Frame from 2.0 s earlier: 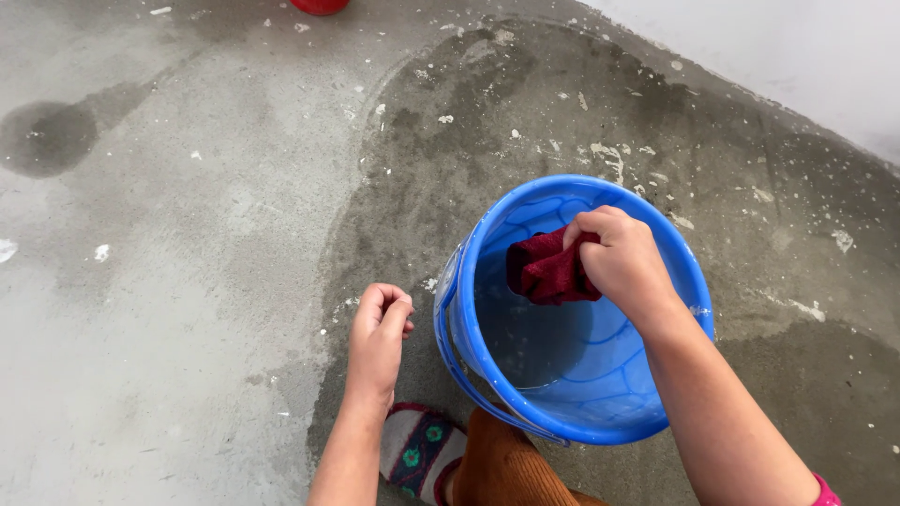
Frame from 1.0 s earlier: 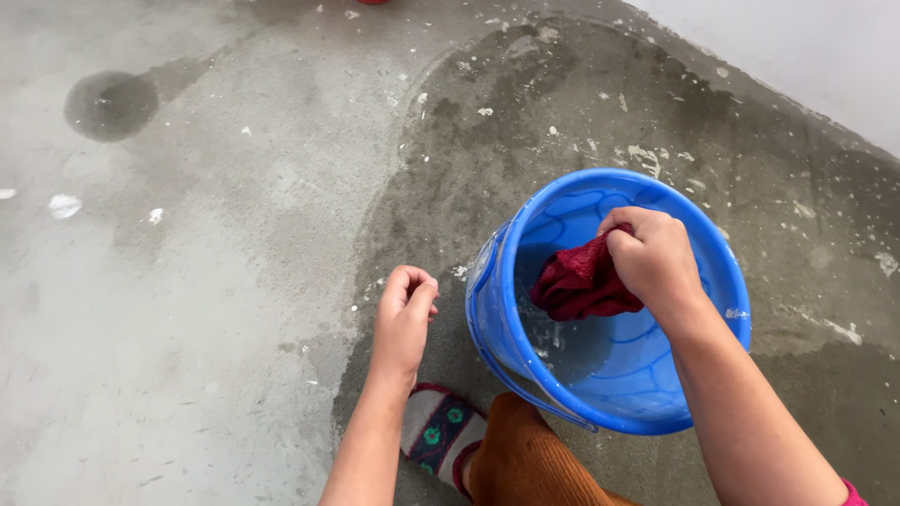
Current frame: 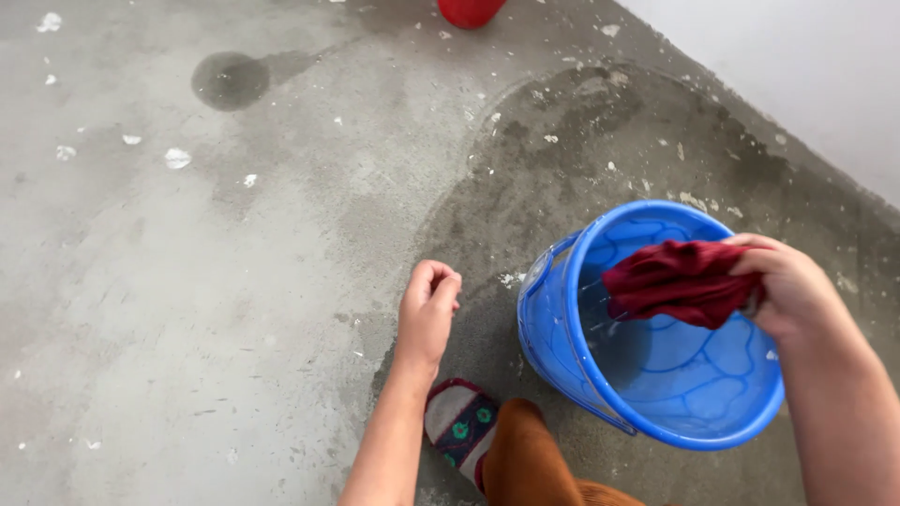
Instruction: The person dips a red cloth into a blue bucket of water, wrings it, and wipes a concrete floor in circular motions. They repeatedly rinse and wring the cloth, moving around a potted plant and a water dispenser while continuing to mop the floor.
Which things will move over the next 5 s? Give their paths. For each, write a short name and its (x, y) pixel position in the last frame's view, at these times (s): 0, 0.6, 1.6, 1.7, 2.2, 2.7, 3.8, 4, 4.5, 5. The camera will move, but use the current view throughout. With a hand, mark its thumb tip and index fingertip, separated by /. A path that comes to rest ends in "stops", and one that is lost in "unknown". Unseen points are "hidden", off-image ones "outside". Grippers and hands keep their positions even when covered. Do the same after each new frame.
dark red cloth: (678, 282) (469, 55) (404, 110) (407, 119) (396, 130) (453, 110) (300, 78) (358, 135) (381, 54) (338, 83)
left hand: (456, 277)/(456, 282) (103, 269)/(123, 270) (149, 24)/(151, 34) (174, 21)/(175, 29) (237, 15)/(239, 16) (252, 13)/outside (251, 23)/(247, 2) (251, 25)/(247, 4) (245, 20)/outside (248, 24)/(239, 2)
right hand: (737, 265)/(723, 250) (500, 45)/(501, 20) (374, 126)/(378, 93) (379, 113)/(387, 87) (353, 118)/(369, 94) (422, 74)/(448, 70) (285, 40)/(294, 21) (351, 96)/(349, 82) (352, 37)/(363, 20) (337, 31)/(353, 30)

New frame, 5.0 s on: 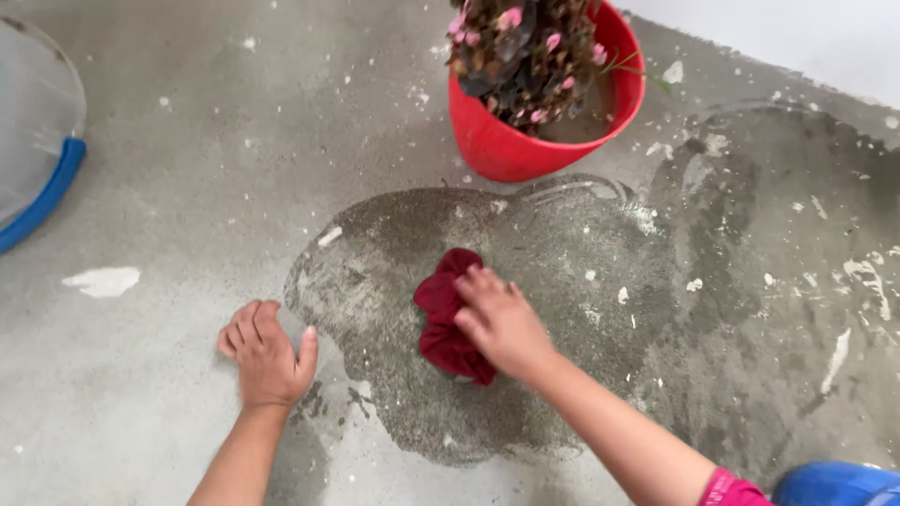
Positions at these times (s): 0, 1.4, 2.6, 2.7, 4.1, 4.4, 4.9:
dark red cloth: (453, 316) (466, 320) (466, 320) (466, 320) (306, 189) (540, 147) (585, 87)
red pot with flowering plant: (543, 93) (630, 144) (791, 218) (791, 222) (735, 210) stops
left hand: (313, 332)/(276, 305) (318, 333)/(284, 304) (316, 332)/(284, 314) (319, 333)/(286, 313) (325, 332)/(291, 301) (325, 332)/(291, 304) (329, 323)/(294, 293)
right hand: (476, 299)/(477, 268) (716, 161)/(697, 181) (877, 262)/(855, 275) (890, 275)/(869, 286) (325, 211)/(316, 195) (543, 187)/(533, 162) (547, 100)/(552, 76)

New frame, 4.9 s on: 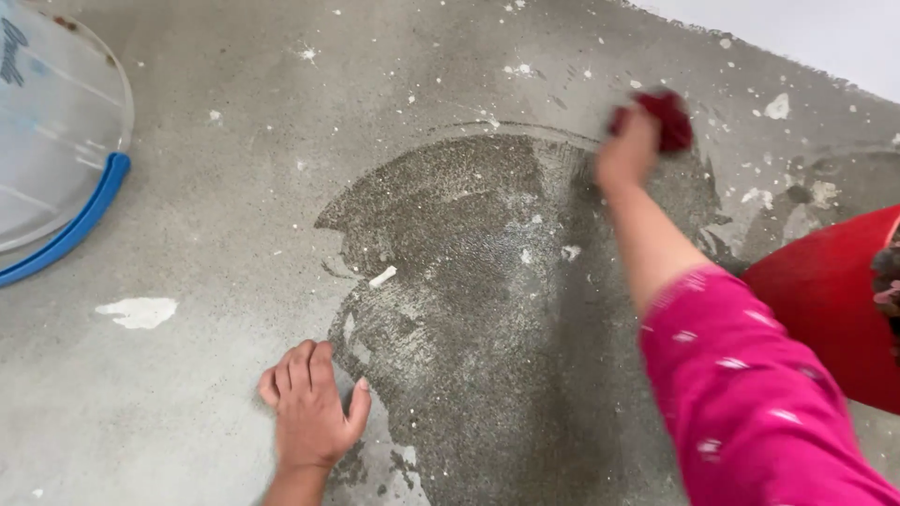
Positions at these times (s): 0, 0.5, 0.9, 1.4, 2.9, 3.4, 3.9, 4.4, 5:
dark red cloth: (658, 122) (491, 133) (760, 202) (341, 129) (520, 439) outside outside (336, 452) (443, 269)
left hand: (359, 381)/(323, 345) (361, 382)/(328, 346) (370, 384)/(335, 346) (366, 386)/(331, 349) outside outside outside outside outside
right hand: (615, 136)/(623, 110) (519, 174)/(500, 160) (753, 198)/(776, 224) (372, 179)/(329, 152) outside/(507, 505) outside outside outside/(350, 482) (489, 324)/(453, 289)

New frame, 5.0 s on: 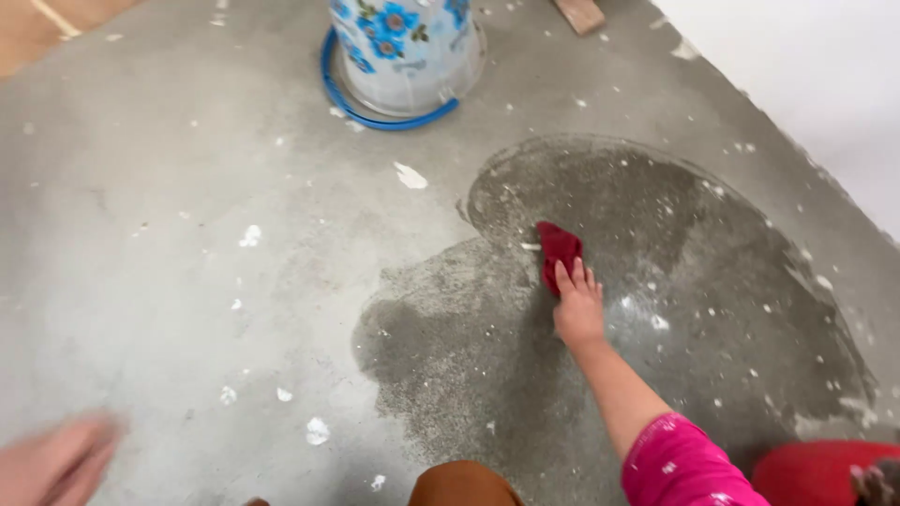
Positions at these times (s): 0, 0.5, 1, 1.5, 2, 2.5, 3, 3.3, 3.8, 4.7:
dark red cloth: (560, 256) (568, 262) (573, 260) (568, 259) (567, 266) (556, 244) (572, 224) (699, 194) (596, 109) (519, 175)
translucent bucket with blue flowers: (404, 51) (404, 51) (404, 51) (404, 51) (394, 7) (444, 35) (433, 27) (441, 27) (454, 12) (393, 15)
right hand: (566, 304)/(561, 262) (580, 306)/(567, 269) (585, 299)/(572, 264) (567, 302)/(563, 264) (564, 309)/(563, 270) (552, 288)/(556, 247) (564, 258)/(562, 222) (671, 212)/(705, 189) (581, 147)/(582, 112) (509, 213)/(506, 176)

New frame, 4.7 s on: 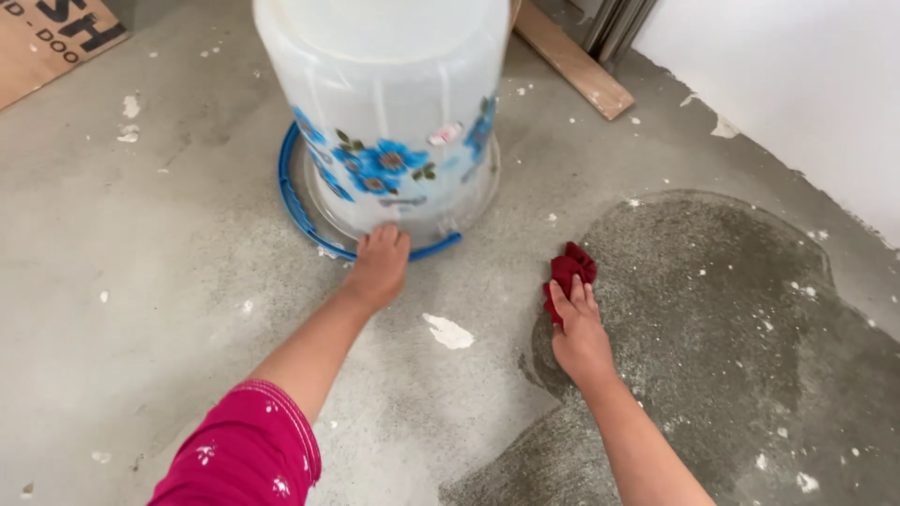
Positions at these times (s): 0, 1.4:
dark red cloth: (570, 278) (582, 212)
translucent bucket with blue flowers: (387, 112) (302, 72)
left hand: (393, 264)/(404, 247) (414, 236)/(397, 207)
right hand: (564, 328)/(553, 281) (562, 238)/(575, 211)

